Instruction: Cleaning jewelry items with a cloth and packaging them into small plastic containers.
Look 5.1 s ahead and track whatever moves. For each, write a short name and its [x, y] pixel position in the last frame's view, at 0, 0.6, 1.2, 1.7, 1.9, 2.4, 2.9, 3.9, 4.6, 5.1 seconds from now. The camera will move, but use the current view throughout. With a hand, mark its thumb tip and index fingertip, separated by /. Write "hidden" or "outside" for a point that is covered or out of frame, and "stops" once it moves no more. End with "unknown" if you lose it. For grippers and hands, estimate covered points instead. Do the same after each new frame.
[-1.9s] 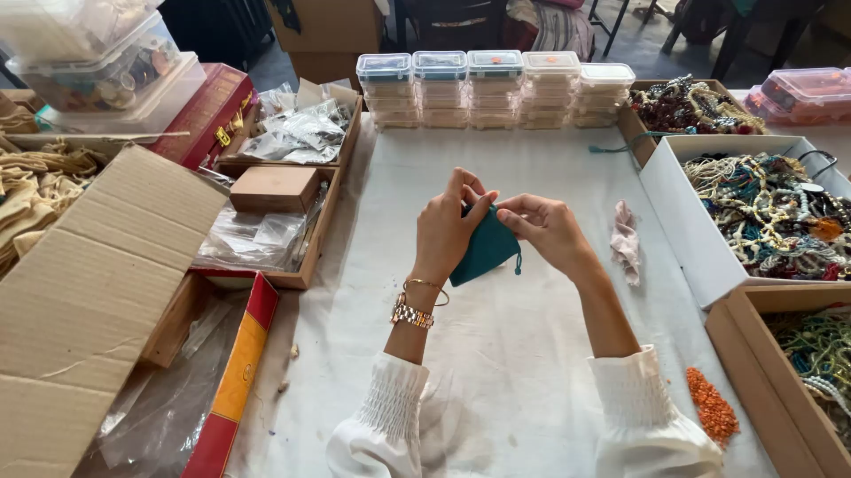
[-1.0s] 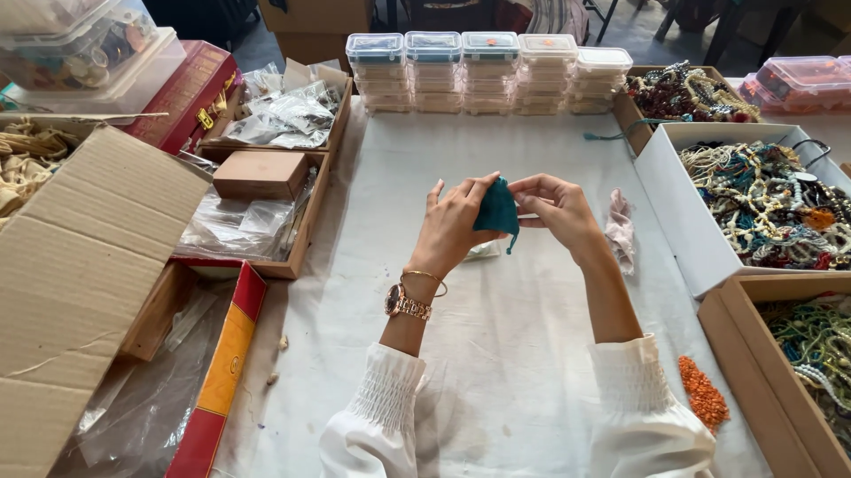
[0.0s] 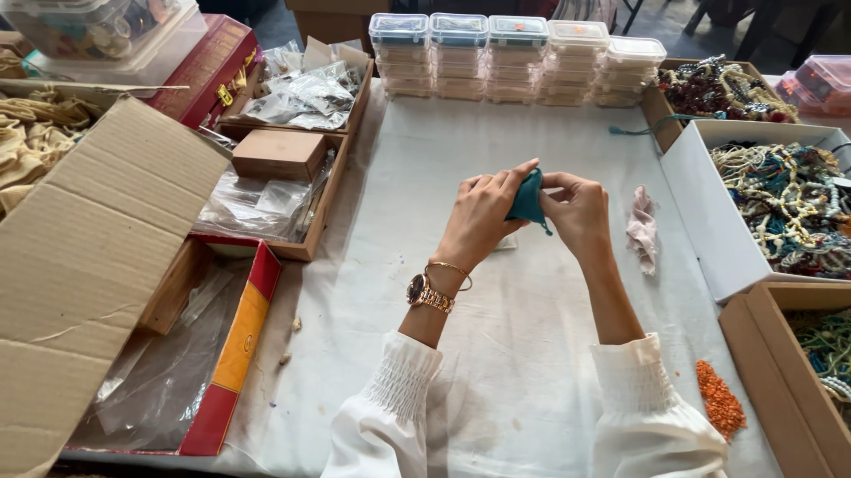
teal drawstring pouch: [525, 199] [525, 205] [475, 249] [475, 249] [475, 249] [496, 240] [492, 220] [523, 222] [515, 210] [540, 211]
small clear jewelry packet: [505, 243] [505, 243] [505, 243] [505, 243] [505, 243] [505, 243] [515, 242] [538, 210] hidden hidden
left hand: [528, 221]/[533, 157] [522, 226]/[525, 161] [523, 217]/[506, 165] [283, 168]/[223, 187] [350, 147]/[296, 158] [488, 267]/[481, 199] [490, 252]/[481, 192] [527, 249]/[510, 196] [530, 236]/[503, 191] [531, 217]/[510, 164]
right hand: [540, 190]/[535, 180] [551, 196]/[558, 188] [553, 186]/[560, 179] [505, 221]/[507, 210] [499, 240]/[502, 227] [509, 216]/[503, 206] [516, 255]/[510, 230] [543, 204]/[545, 181] [518, 227]/[523, 216] [565, 188]/[571, 179]

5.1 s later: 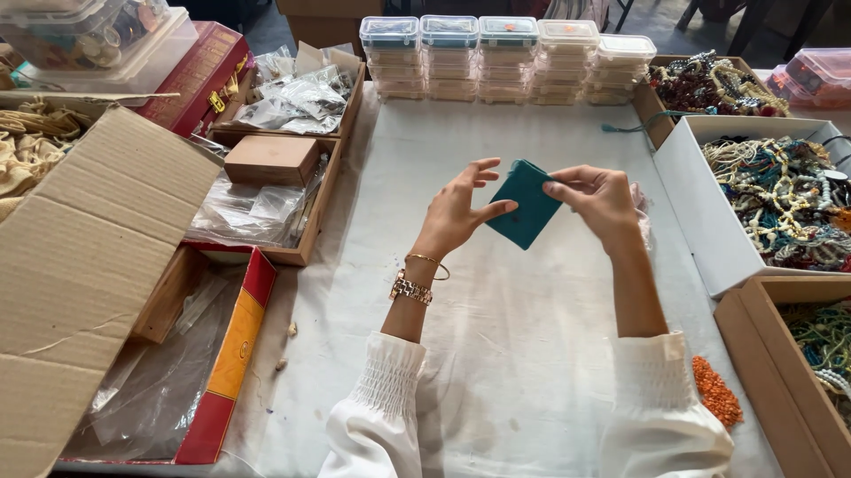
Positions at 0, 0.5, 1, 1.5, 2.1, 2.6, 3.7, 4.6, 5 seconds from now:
teal drawstring pouch: [525, 204] [516, 202] [512, 207] [512, 207] [509, 201] [514, 199] [500, 236] [493, 234] [490, 232]
left hand: [518, 211]/[496, 160] [508, 189]/[502, 186] [515, 192]/[507, 186] [508, 184]/[508, 183] [516, 194]/[506, 189] [518, 200]/[510, 198] [496, 234]/[484, 203] [470, 228]/[467, 197] [494, 231]/[483, 201]
right hand: [552, 182]/[557, 172] [536, 197]/[541, 167] [536, 189]/[536, 178] [537, 186]/[537, 179] [528, 192]/[531, 189] [527, 198]/[529, 187] [494, 243]/[499, 206] [515, 233]/[507, 215] [480, 251]/[497, 206]

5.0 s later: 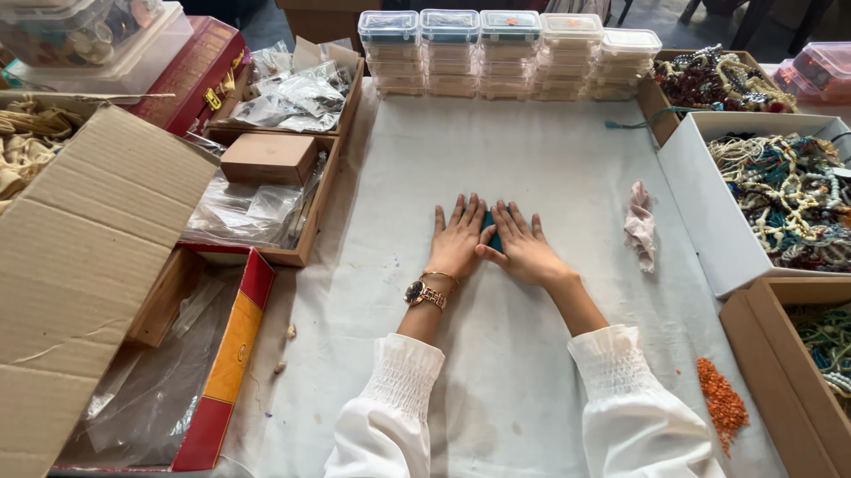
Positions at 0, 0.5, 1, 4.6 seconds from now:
left hand: [494, 231]/[482, 200] [480, 212]/[454, 177] outside/[540, 402] outside
right hand: [479, 252]/[496, 206] [616, 212]/[555, 191] [630, 233]/[562, 207] unknown

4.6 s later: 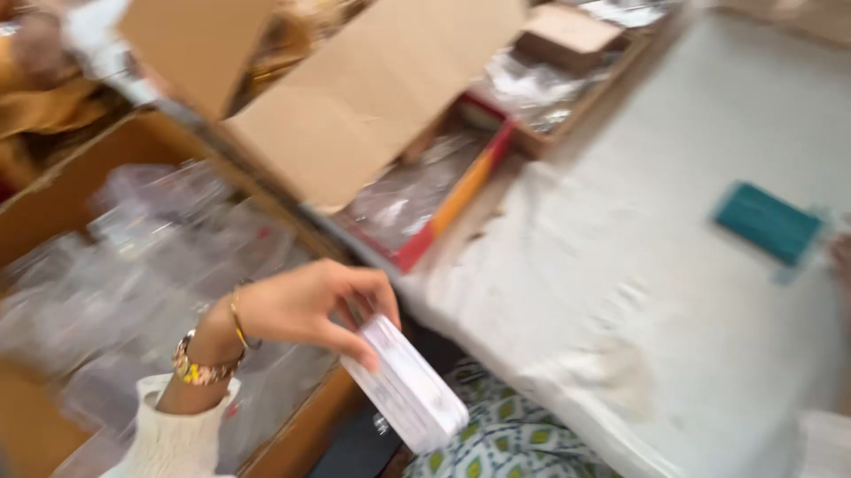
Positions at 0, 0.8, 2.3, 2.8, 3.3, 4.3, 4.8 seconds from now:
teal drawstring pouch: [769, 223] [779, 221] outside stops
clear hinged plastic container: [404, 382] [727, 181] [844, 262] [812, 266] [819, 243] [830, 253] [830, 253]
left hand: [367, 363]/[383, 327] [700, 231]/[713, 191] [801, 256]/[790, 238] [776, 289]/[792, 229] [768, 280]/[777, 225] [771, 285]/[788, 221] [770, 284]/[776, 221]

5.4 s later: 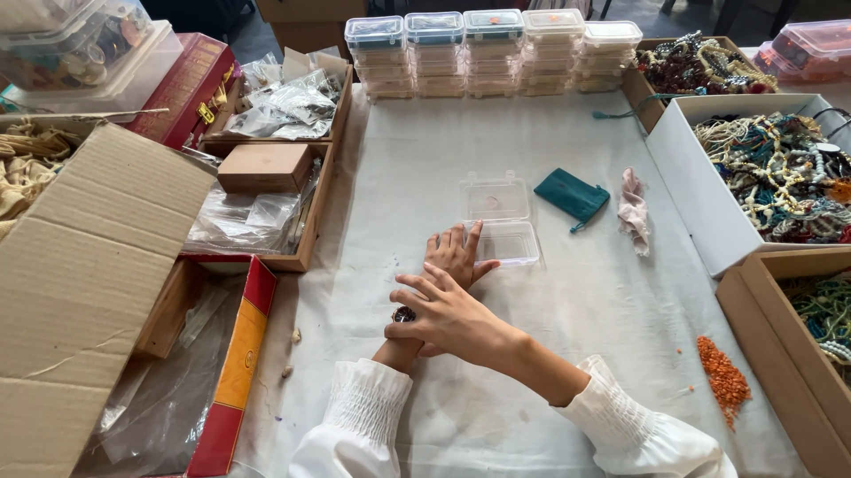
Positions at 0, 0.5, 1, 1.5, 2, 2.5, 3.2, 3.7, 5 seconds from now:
pale pink cleaning cloth: [634, 211] [634, 211] [634, 211] [634, 211] [627, 200] [471, 235] [500, 243] [501, 250] [490, 255]
left hand: [499, 261]/[473, 218] [497, 265]/[472, 220] [498, 268]/[473, 221] [493, 264]/[467, 220] [495, 269]/[472, 221] [493, 279]/[470, 234] stops
right hand: [422, 349]/[391, 330] [416, 343]/[386, 325] [431, 324]/[404, 305] [496, 240]/[507, 179] [614, 214]/[617, 205] [489, 253]/[485, 255] [514, 245]/[507, 241] [502, 249]/[508, 248] [494, 255]/[488, 248]

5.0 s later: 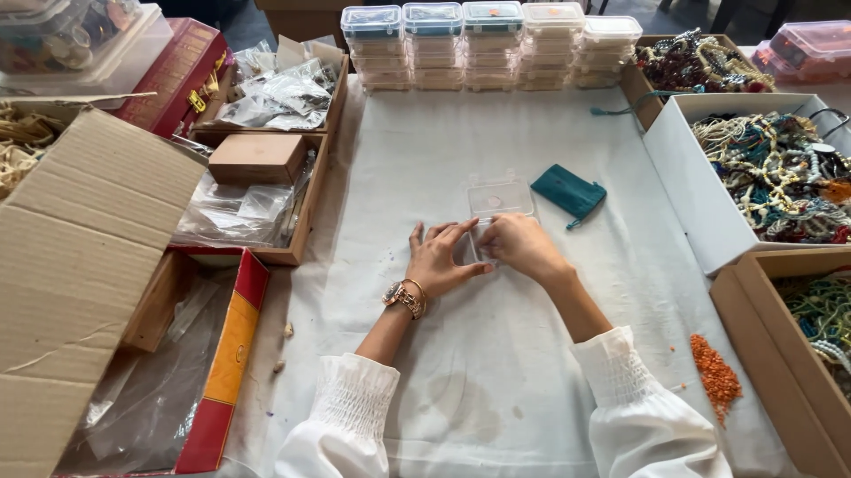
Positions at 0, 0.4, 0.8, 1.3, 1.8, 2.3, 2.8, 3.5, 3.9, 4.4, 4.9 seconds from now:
pale pink cleaning cloth: [488, 248] [492, 248] [508, 237] [488, 253] [485, 248] [488, 251] [485, 244] stops
right hand: [491, 248]/[485, 241] [499, 249]/[491, 244] [511, 234]/[509, 232] [490, 253]/[482, 252] [488, 251]/[480, 242] [496, 250]/[486, 243] [489, 244]/[482, 236] [499, 247]/[491, 240] [489, 242]/[482, 236] stops

